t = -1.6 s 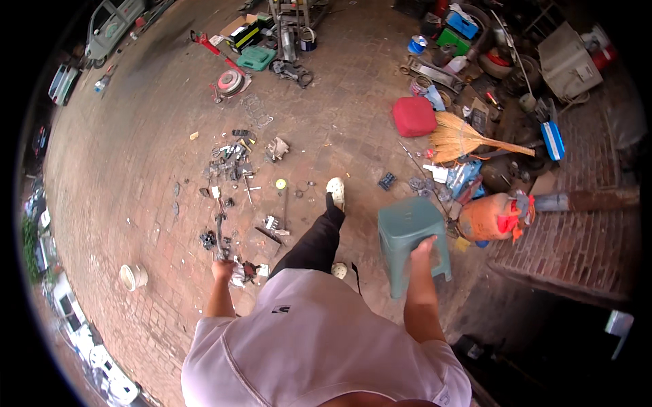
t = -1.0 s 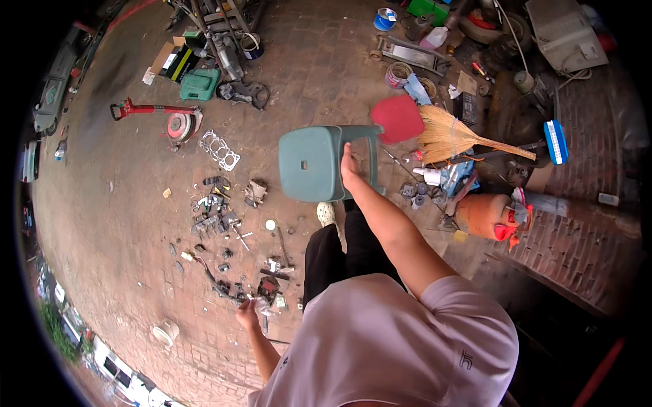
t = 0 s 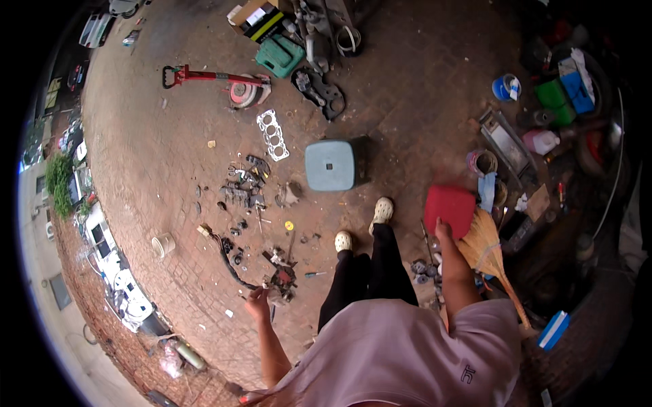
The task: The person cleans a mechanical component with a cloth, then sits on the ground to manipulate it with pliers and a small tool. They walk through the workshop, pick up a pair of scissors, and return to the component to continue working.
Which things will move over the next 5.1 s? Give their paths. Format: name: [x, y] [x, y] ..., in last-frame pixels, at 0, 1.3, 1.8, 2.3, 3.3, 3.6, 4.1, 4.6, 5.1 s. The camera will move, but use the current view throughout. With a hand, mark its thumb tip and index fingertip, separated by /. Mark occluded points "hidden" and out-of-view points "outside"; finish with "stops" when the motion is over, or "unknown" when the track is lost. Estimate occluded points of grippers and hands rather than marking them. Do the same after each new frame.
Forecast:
metal component with wiring harness and plug: [269, 283] [349, 66] [397, 155] [389, 108] [485, 106] [471, 102] [478, 96] [505, 118] [484, 112]
small white rag: [273, 296] [356, 80] [419, 159] [402, 108] [489, 102] [479, 106] [486, 97] [505, 105] [498, 108]
left hand: [265, 290]/[261, 289] [350, 65]/[341, 65] [411, 153]/[404, 161] [391, 110]/[385, 119] [491, 101]/[492, 111] [476, 110]/[472, 119] [482, 101]/[481, 111] [507, 104]/[505, 115] [495, 113]/[494, 125]

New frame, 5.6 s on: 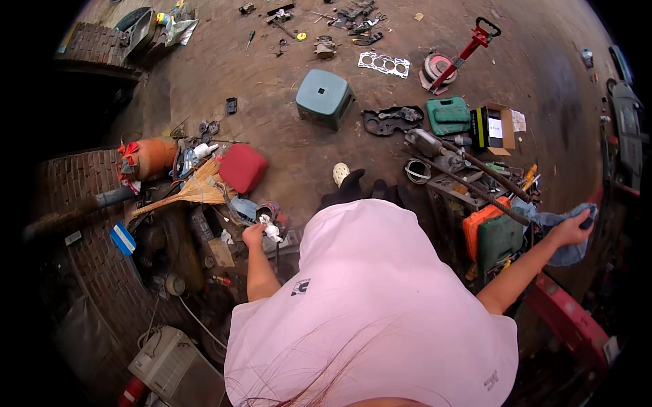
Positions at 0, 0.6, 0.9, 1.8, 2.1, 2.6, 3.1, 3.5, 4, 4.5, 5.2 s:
metal component with wiring harness and plug: [263, 219] [264, 238] [257, 258] [230, 202] [219, 193] [189, 148] [171, 133] [174, 82] [210, 14] [214, 9] [283, 4]
blue denim cloth: [562, 232] [383, 63] [335, 36] [324, 91] stops
small white rag: [271, 230] [266, 250] [264, 267] [226, 211] [220, 206] [199, 162] [178, 146] [182, 91] [210, 23] [212, 15] [280, 7]
left hand: [264, 225]/[260, 223] [259, 246]/[256, 246] [254, 266]/[251, 268] [218, 210]/[218, 208] [217, 202]/[215, 200] [196, 156]/[194, 156] [176, 142]/[174, 143] [180, 86]/[181, 88] [209, 18]/[209, 17] [214, 10]/[214, 10] [278, 5]/[278, 4]
right hand: [588, 209]/[588, 211] [396, 44]/[386, 46] [336, 44]/[339, 44] [327, 103]/[330, 93] [332, 113]/[340, 106] [312, 108]/[318, 117] [293, 113]/[296, 125] [290, 82]/[300, 86] [291, 95]/[292, 97] outside [366, 1]/[368, 2]

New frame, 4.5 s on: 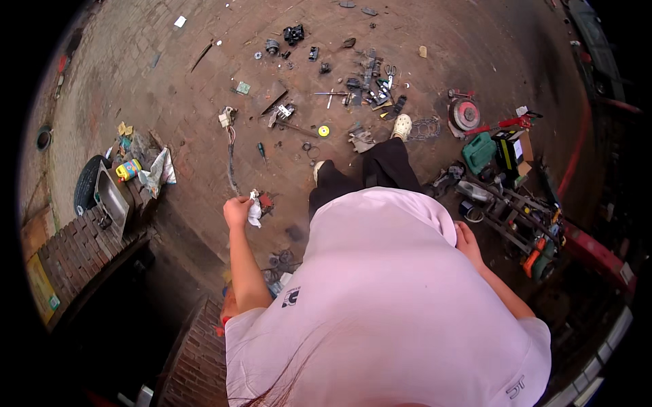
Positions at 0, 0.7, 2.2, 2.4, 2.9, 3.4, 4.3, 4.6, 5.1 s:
metal component with wiring harness and plug: [247, 198] [319, 140] [360, 141] [358, 146] [365, 116] [378, 124] [366, 136] [368, 144] [381, 156]
small white rag: [255, 211] [320, 171] [345, 139] [344, 145] [366, 119] [353, 129] [334, 146] [336, 146] [339, 148]
left hand: [250, 202]/[246, 199] [319, 148]/[315, 145] [353, 142]/[351, 139] [353, 146]/[351, 141] [365, 127]/[365, 124] [373, 133]/[373, 130] [345, 144]/[343, 141] [358, 147]/[359, 150] [379, 157]/[384, 158]
right hand: [455, 225]/[447, 226] [442, 139]/[439, 132] [446, 248]/[441, 246] [420, 270]/[414, 269] [366, 276]/[366, 278] [384, 146]/[383, 140] [366, 138]/[364, 135] [376, 151]/[376, 144] [390, 170]/[395, 165]

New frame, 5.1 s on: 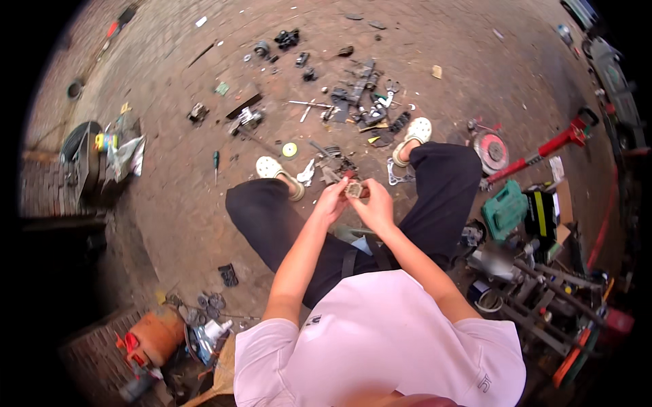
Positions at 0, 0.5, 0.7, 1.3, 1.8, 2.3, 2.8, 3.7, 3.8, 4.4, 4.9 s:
left hand: [345, 179]/[354, 182] [354, 186]/[360, 190] [354, 185]/[360, 188] [340, 182]/[349, 182] [346, 198]/[355, 193] [349, 197]/[355, 190] [347, 194]/[353, 190] [338, 188]/[346, 186] [342, 189]/[348, 187] [347, 192]/[350, 187] [354, 194]/[358, 188]
right hand: [353, 194]/[363, 188] [353, 209]/[374, 201] [358, 201]/[378, 199] [362, 200]/[353, 214] [371, 194]/[359, 207] [366, 199]/[357, 203] [357, 210]/[362, 197] [343, 202]/[352, 193] [346, 203]/[355, 195] [357, 205]/[354, 195] [361, 195]/[356, 198]

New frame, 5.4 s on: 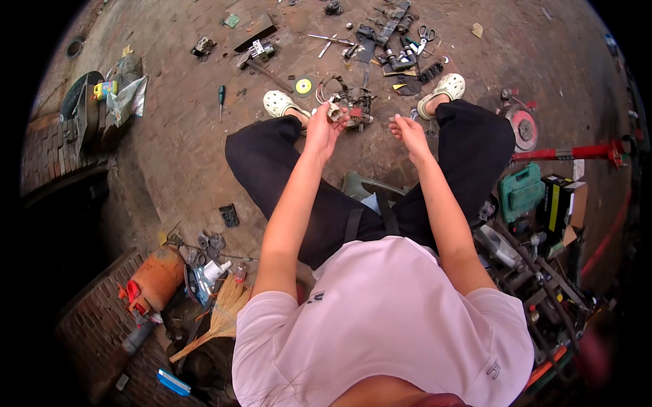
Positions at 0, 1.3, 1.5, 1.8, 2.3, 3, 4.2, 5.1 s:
metal component with wiring harness and plug: [346, 104] [345, 67] [344, 69] [353, 76] [357, 111] [362, 132] [355, 126] [358, 124]
black-handled scissors: [425, 38] [429, 46] [437, 50] [430, 50] [400, 139] [382, 155] [373, 181] [366, 180]
left hand: [326, 104]/[338, 106] [348, 84]/[344, 89] [348, 89]/[347, 89] [367, 95]/[366, 94] [377, 128]/[380, 134] [375, 172]/[367, 167] [347, 132]/[355, 140] [339, 134]/[342, 136]
right hand: [397, 115]/[390, 122] [446, 52]/[445, 50] [454, 67]/[459, 64] [446, 60]/[444, 68] [395, 133]/[394, 139] [381, 144]/[383, 142] [384, 176]/[388, 182] [375, 173]/[374, 183]

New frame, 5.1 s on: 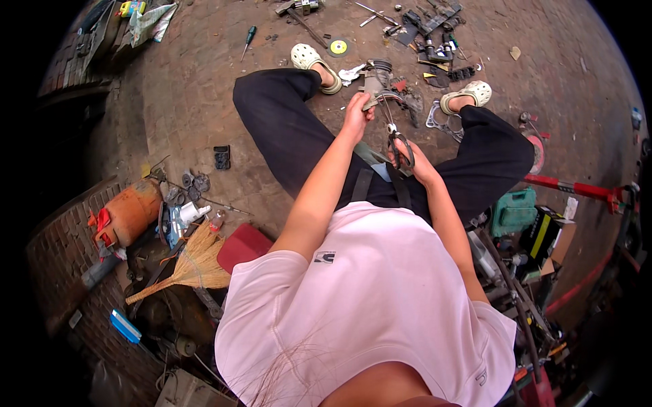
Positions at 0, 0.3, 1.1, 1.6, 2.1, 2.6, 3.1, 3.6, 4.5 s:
right hand: [397, 139]/[390, 150] [397, 140]/[392, 150] [387, 148]/[406, 145] [385, 139]/[397, 149] [389, 146]/[410, 151] [390, 142]/[411, 147] [386, 132]/[396, 149] [392, 132]/[398, 149] [379, 139]/[384, 151]

